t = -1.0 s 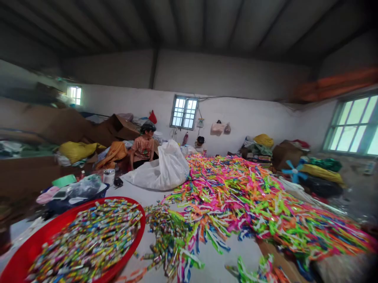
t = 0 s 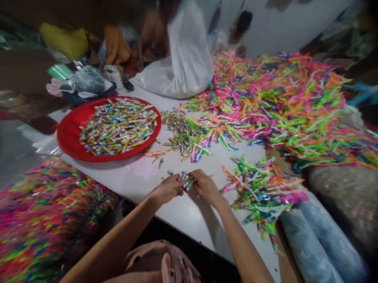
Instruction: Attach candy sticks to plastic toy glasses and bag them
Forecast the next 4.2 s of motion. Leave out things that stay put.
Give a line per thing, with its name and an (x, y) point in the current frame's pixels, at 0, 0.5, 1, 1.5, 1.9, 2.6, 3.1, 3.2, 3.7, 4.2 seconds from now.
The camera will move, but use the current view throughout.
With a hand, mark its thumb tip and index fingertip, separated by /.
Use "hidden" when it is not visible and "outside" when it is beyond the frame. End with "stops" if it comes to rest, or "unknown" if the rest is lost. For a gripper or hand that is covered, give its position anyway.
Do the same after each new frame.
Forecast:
bunch of candy sticks: (184, 180) (182, 177) (181, 179) (183, 168) (176, 168) (166, 161) (171, 166) (172, 167) (177, 172) (179, 178)
green toy glasses: hidden hidden hidden hidden hidden (197, 145) (200, 156) (201, 159) (206, 175) (214, 168)
left hand: (190, 179)/(187, 180) (190, 179)/(186, 185) (192, 181)/(190, 182) (191, 166)/(189, 165) (184, 168)/(182, 170) (174, 162)/(169, 159) unknown
right hand: (196, 182)/(187, 175) (196, 178)/(192, 174) (198, 174)/(195, 171) (189, 171)/(186, 168) (191, 182)/(190, 171) (201, 153)/(200, 148) (204, 157)/(205, 157) unknown

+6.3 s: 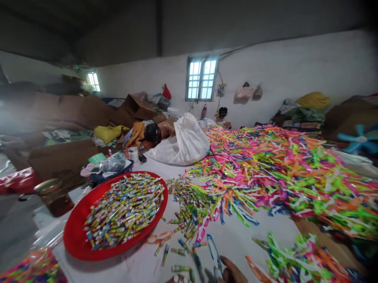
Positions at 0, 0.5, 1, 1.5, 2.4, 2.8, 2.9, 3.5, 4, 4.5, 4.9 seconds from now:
bunch of candy sticks: hidden hidden (185, 282) outside outside outside outside (195, 282) outside outside outside
blue toy glasses: hidden hidden (231, 278) (222, 251) outside hidden hidden hidden hidden hidden hidden
blue and white toy glasses: hidden hidden hidden hidden hidden hidden hidden outside outside (239, 276) (234, 277)

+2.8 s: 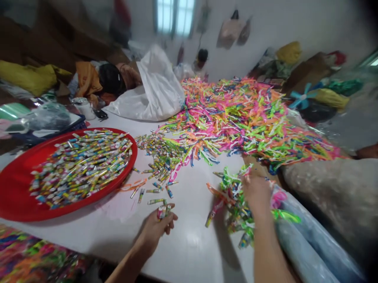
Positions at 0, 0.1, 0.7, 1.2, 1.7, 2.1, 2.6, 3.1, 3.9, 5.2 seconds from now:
bunch of candy sticks: (164, 211) (171, 215) (167, 206) (167, 208) (171, 212) (171, 219) (179, 226) (176, 223) (169, 209) (170, 222)
blue and white toy glasses: hidden hidden (181, 209) (186, 205) (201, 196) (197, 197) (222, 197) (281, 200) stops
yellow toy glasses: hidden hidden hidden hidden hidden hidden hidden (191, 150) (189, 199) (190, 198)
left hand: (178, 212)/(176, 208) (179, 213)/(178, 209) (174, 195)/(174, 202) (179, 209)/(175, 206) (179, 215)/(179, 210) (184, 225)/(181, 215) (187, 225)/(186, 225) (180, 220)/(182, 218) (176, 207)/(174, 204) (180, 226)/(180, 223)
right hand: (235, 175)/(239, 173) (207, 167)/(209, 162) (201, 208)/(191, 207) (185, 209)/(184, 204) (191, 205)/(191, 205) (190, 206)/(191, 207) (220, 202)/(221, 201) (187, 157)/(189, 153) (181, 203)/(181, 204) (183, 205)/(187, 211)

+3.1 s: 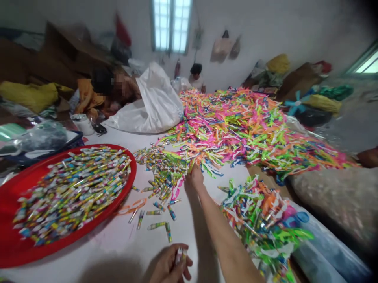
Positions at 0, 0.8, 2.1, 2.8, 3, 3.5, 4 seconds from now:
bunch of candy sticks: (181, 255) (172, 237) (174, 255) (175, 257) (174, 262) (172, 260) (124, 255)
yellow toy glasses: (193, 164) (194, 223) (196, 222) (199, 227) (199, 231) (256, 210) hidden
left hand: (186, 253)/(187, 247) (180, 236)/(178, 230) (186, 261)/(185, 255) (185, 264)/(186, 252) (186, 267)/(185, 263) (183, 255)/(185, 243) (135, 251)/(137, 244)
right hand: (189, 171)/(190, 166) (186, 229)/(185, 230) (188, 233)/(192, 240) (189, 238)/(192, 242) (193, 240)/(195, 244) (262, 216)/(267, 212) (136, 201)/(136, 198)

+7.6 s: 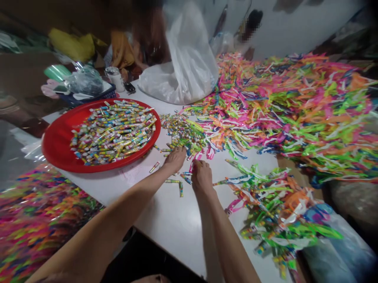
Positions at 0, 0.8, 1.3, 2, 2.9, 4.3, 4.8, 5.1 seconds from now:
handful of candy sticks: (179, 153) (187, 192) (180, 219) (190, 220) (179, 209) (194, 216) (190, 205) (190, 205)
pink toy glasses: (196, 160) (196, 160) (196, 160) (196, 160) hidden (216, 198) hidden hidden
left hand: (180, 156)/(186, 151) (195, 207)/(197, 177) (187, 243)/(197, 207) (196, 239)/(194, 233) (187, 204)/(187, 198) (204, 219)/(207, 215) (189, 209)/(196, 203) unknown
right hand: (197, 168)/(193, 160) (194, 194)/(191, 186) (184, 220)/(183, 218) (191, 214)/(190, 213) unknown

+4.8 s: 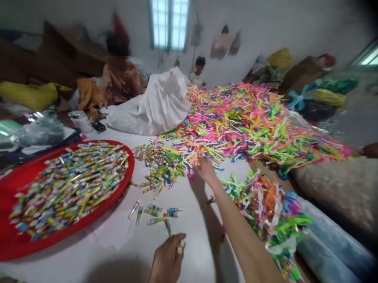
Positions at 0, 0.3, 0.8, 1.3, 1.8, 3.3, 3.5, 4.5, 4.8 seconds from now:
handful of candy sticks: (181, 247) (181, 246) (181, 244) (176, 244) (160, 245) (184, 272) (170, 274) (171, 246) (181, 260)
blue and white toy glasses: hidden hidden (183, 175) (182, 194) (182, 223) (211, 243) hidden hidden hidden
green and white toy glasses: hidden hidden hidden hidden hidden (180, 203) (180, 203) (188, 235) (203, 232)
right hand: (200, 165)/(202, 158) (186, 159)/(191, 156) (186, 175)/(186, 169) (192, 198)/(187, 195) (189, 243)/(188, 231) (212, 243)/(218, 255) unknown

